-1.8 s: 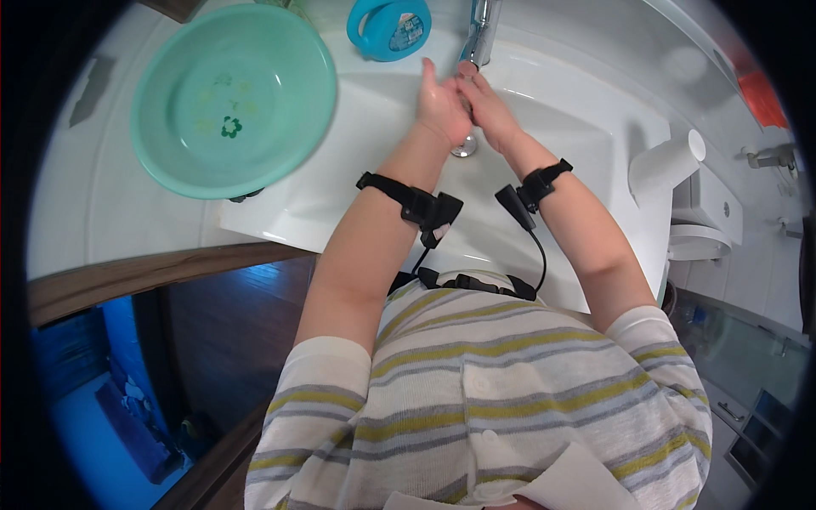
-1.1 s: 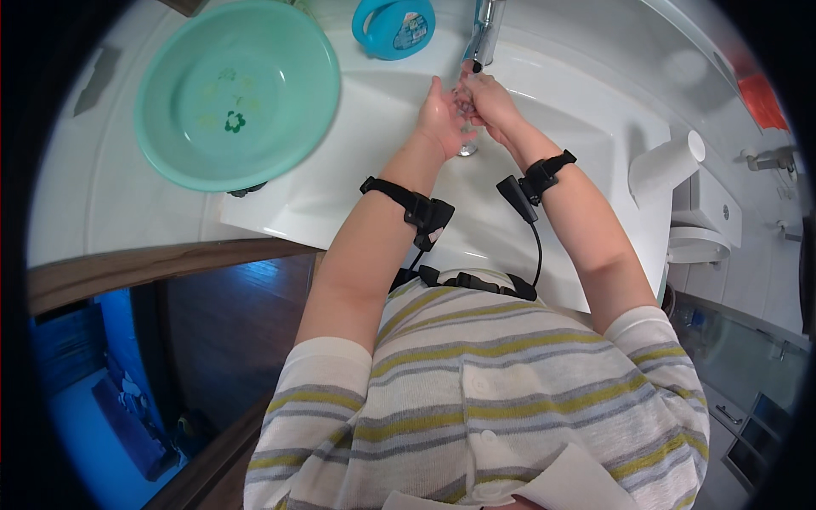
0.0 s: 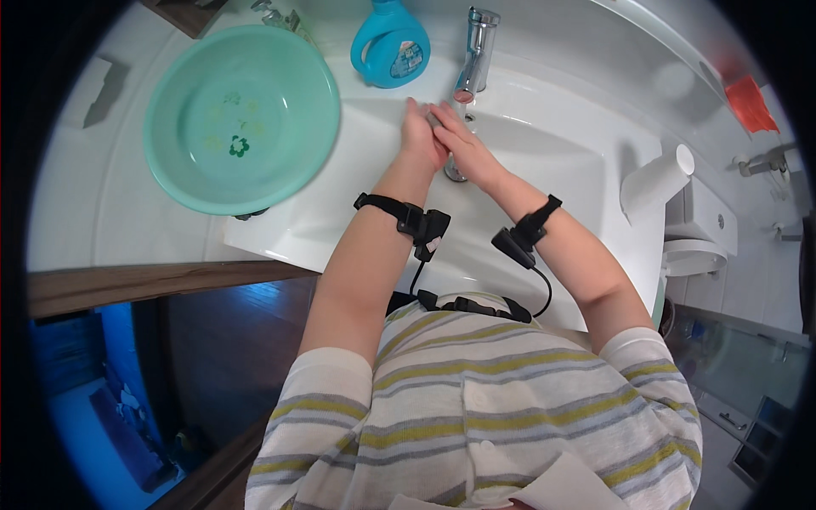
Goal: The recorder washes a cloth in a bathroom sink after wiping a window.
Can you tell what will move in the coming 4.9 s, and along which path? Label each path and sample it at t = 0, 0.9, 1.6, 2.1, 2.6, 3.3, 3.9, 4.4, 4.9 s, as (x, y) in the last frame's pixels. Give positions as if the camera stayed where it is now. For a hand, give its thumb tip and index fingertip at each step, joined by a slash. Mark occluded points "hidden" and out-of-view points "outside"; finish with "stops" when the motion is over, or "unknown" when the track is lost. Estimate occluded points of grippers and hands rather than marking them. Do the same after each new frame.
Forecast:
small purple and grey cloth: (432, 119) (459, 121) (476, 122) hidden hidden (451, 119) (461, 128) (453, 114) (462, 115)
left hand: (415, 101)/(445, 102) (421, 110)/(446, 121) (460, 102)/(475, 108) (441, 99)/(468, 104) (455, 114)/(474, 111) (425, 91)/(462, 100) (449, 104)/(484, 119) (449, 99)/(465, 97) (442, 109)/(462, 106)
right hand: (443, 126)/(443, 103) (455, 99)/(454, 111) (484, 119)/(487, 112) (436, 112)/(440, 95) (460, 109)/(465, 104) (446, 119)/(451, 104) (463, 109)/(457, 114) (441, 127)/(453, 104) (432, 122)/(444, 101)

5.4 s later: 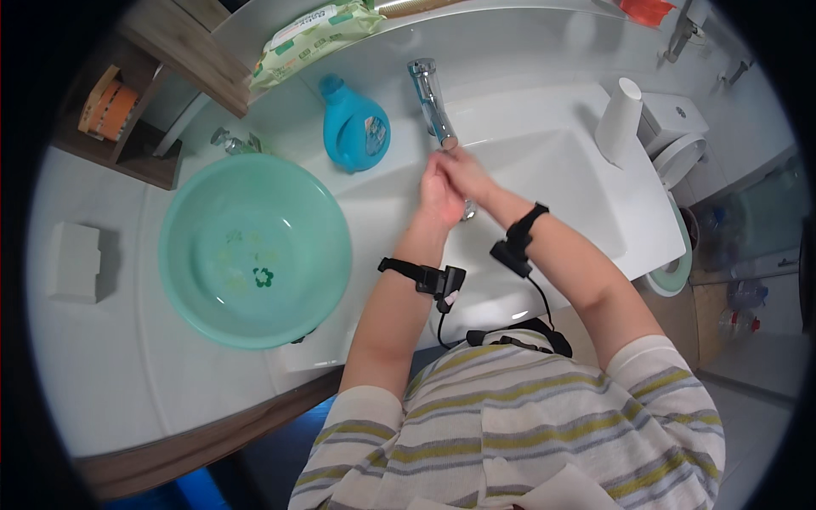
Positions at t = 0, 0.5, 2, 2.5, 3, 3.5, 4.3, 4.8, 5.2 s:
small purple and grey cloth: (452, 160) (459, 156) (469, 178) (462, 177) (449, 179) (452, 172) hidden hidden hidden
left hand: (427, 152)/(454, 144) (398, 159)/(423, 155) (454, 177)/(450, 180) (426, 180)/(436, 174) (439, 165)/(440, 164) (424, 160)/(422, 156) (411, 163)/(427, 154) (424, 164)/(443, 154) (417, 163)/(442, 158)
right hand: (427, 165)/(433, 147) (454, 158)/(452, 159) (475, 140)/(462, 130) (485, 143)/(475, 134) (456, 173)/(451, 182) (481, 162)/(478, 163) (422, 183)/(418, 178) (417, 176)/(420, 151) (425, 180)/(425, 155)

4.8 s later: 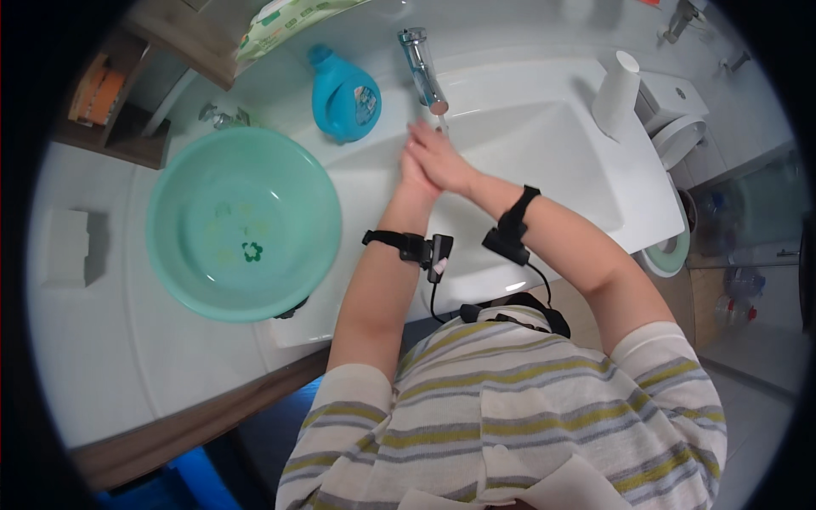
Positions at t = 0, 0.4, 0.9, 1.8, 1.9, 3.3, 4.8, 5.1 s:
small purple and grey cloth: hidden hidden (447, 149) (447, 141) (448, 142) hidden (486, 175) (485, 153)
blue detergent bottle: (345, 98) (345, 98) (345, 98) (345, 98) (345, 98) (345, 98) (352, 134) (403, 208)
translucent blue bottle cap: (319, 56) (319, 56) (319, 56) (319, 56) (319, 56) (319, 56) (331, 80) (426, 150)
left hand: (414, 134)/(434, 125) (407, 134)/(432, 129) (424, 131)/(451, 128) (401, 143)/(427, 144) (403, 143)/(428, 145) (444, 139)/(458, 132) (354, 138)/(351, 144) (396, 208)/(385, 212)
right hand: (407, 146)/(409, 122) (414, 150)/(415, 126) (430, 129)/(437, 114) (441, 118)/(441, 133) (443, 115)/(442, 132) (435, 131)/(435, 125) (471, 181)/(465, 181) (456, 159)/(464, 155)

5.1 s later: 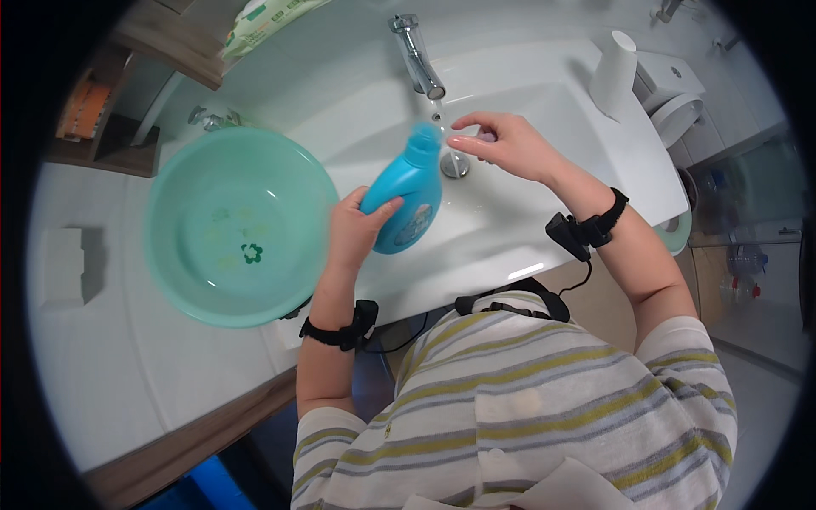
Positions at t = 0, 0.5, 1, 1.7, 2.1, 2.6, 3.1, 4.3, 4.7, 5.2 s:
small purple and grey cloth: (487, 136) (494, 172) (508, 136) (523, 96) (511, 132) (497, 174) (481, 194) (482, 180) (493, 188) (501, 188)
blue detergent bottle: (404, 198) (441, 209) (442, 210) (429, 215) (417, 218) (432, 210) (437, 219) (412, 211) (345, 125) (337, 95)
translucent blue bottle cap: (426, 136) (478, 169) (487, 168) (504, 78) (498, 75) stops
left hand: (397, 198)/(386, 203) (436, 228)/(422, 225) (438, 226)/(423, 223) (427, 228)/(412, 227) (415, 237)/(400, 239) (428, 227)/(409, 221) (426, 236)/(406, 222) (398, 221)/(390, 210) (336, 128)/(329, 129) (323, 101)/(310, 104)
right hand: (457, 145)/(464, 140) (477, 183)/(482, 162) (494, 183)/(489, 155) (505, 89)/(505, 72) (494, 75)/(501, 59) (499, 163)/(485, 157) (487, 191)/(471, 175) (496, 172)/(473, 161) (506, 180)/(484, 169) (512, 188)/(492, 168)

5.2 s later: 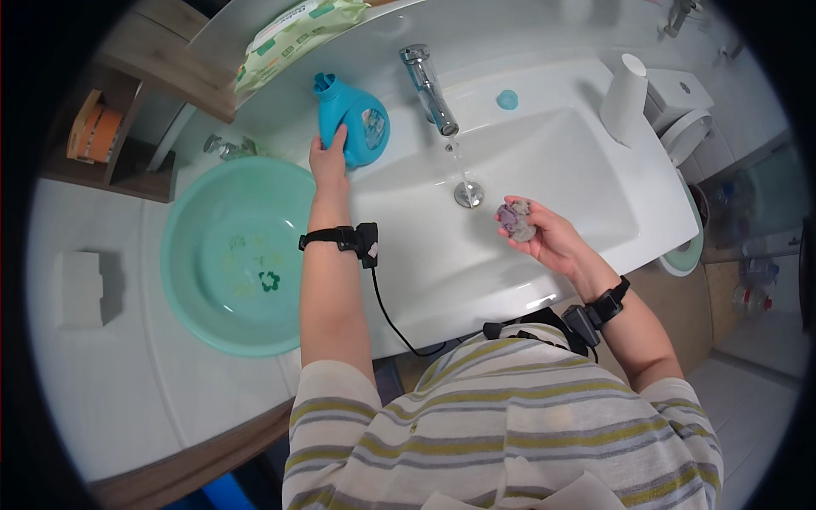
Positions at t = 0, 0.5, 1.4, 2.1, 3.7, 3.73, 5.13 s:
small purple and grey cloth: (516, 219) (468, 202) (462, 208) (481, 207) (498, 187) (503, 186) hidden
left hand: (339, 130)/(327, 131) (452, 191)/(472, 183) (445, 183)/(469, 177) (463, 196)/(484, 184) (478, 181)/(490, 163) (480, 178)/(493, 160) (481, 171)/(497, 164)
right hand: (527, 220)/(507, 199) (470, 185)/(462, 171) (464, 219)/(468, 185) (482, 215)/(480, 185) (489, 172)/(478, 145) (490, 151)/(482, 126) (475, 160)/(455, 144)

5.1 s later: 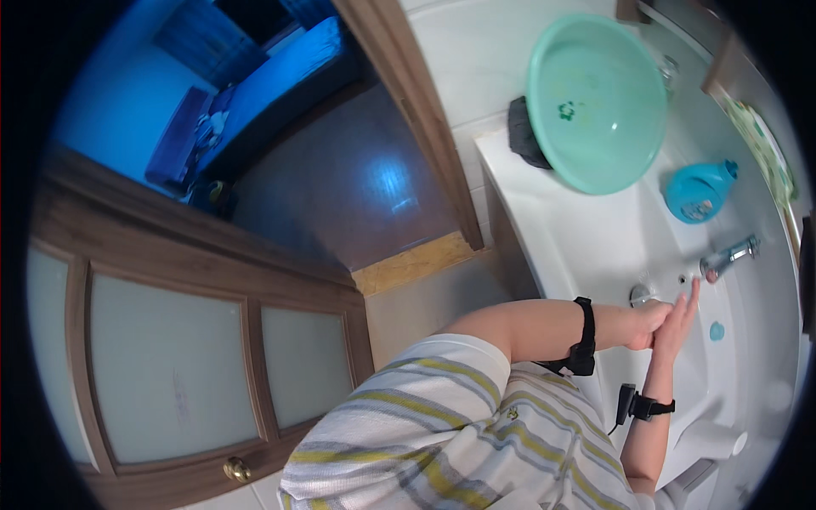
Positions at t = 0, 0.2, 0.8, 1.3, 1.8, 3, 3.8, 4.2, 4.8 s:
small purple and grey cloth: hidden hidden hidden (638, 310) (616, 272) hidden hidden (672, 313) (689, 324)
left hand: (672, 303)/(675, 318) (660, 278)/(666, 289) (657, 281)/(670, 296) (660, 287)/(669, 298) (631, 264)/(635, 256) (673, 280)/(680, 290) (671, 266)/(679, 279) (677, 264)/(680, 292) (650, 270)/(654, 285)
right hand: (685, 297)/(694, 280) (651, 305)/(659, 282) (662, 294)/(672, 280) (643, 305)/(662, 284) (669, 383)/(675, 373) (649, 269)/(650, 259) (667, 271)/(680, 258) (679, 304)/(679, 290) (696, 305)/(683, 314)

